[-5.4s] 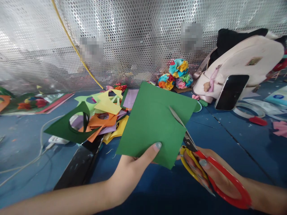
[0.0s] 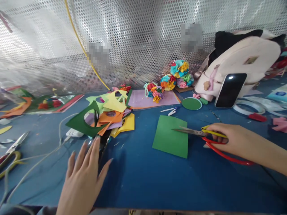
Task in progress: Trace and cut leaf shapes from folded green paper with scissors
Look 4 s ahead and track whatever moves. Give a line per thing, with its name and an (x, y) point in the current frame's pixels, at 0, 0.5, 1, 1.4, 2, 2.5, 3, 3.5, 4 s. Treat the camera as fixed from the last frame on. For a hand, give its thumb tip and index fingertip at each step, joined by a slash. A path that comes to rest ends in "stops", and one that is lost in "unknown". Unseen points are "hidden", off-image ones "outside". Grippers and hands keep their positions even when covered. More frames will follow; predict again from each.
dark green paper scrap with round hole: (87, 121) (87, 121) (87, 121) (87, 121) (74, 126) (75, 135) stops
dark smartphone: (95, 149) (94, 152) (97, 155) (99, 153) (93, 160) stops
left hand: (109, 158)/(100, 137) (99, 160)/(82, 143) (98, 171)/(83, 149) (99, 175)/(88, 153) (122, 188)/(133, 181) (122, 186)/(133, 180) stops
right hand: (204, 142)/(203, 132) (209, 139)/(206, 128) (185, 153)/(178, 145) (154, 169)/(146, 159) (82, 166)/(97, 130) (84, 165)/(97, 131) (82, 164)/(97, 132) (83, 171)/(97, 132) (81, 166)/(97, 131)

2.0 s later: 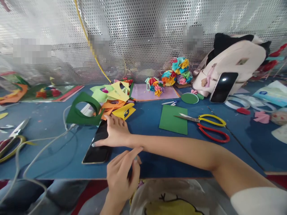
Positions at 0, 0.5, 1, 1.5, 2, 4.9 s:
dark green paper scrap with round hole: (84, 111) (84, 119) stops
left hand: (133, 158)/(143, 151) (134, 156)/(143, 151) (134, 158)/(143, 151) (133, 157)/(143, 151) (133, 157)/(143, 150) (94, 125)/(95, 115)

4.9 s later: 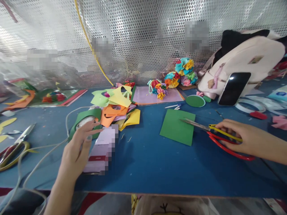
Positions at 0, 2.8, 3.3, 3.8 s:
scissors with one red and one yellow handle: hidden (199, 147) (199, 134) (198, 134)
folded green paper square: (178, 127) (169, 146) (175, 134) (175, 135)
left hand: (93, 134)/(95, 122) (148, 154)/(149, 145) (96, 142)/(100, 130) (101, 144)/(106, 129)

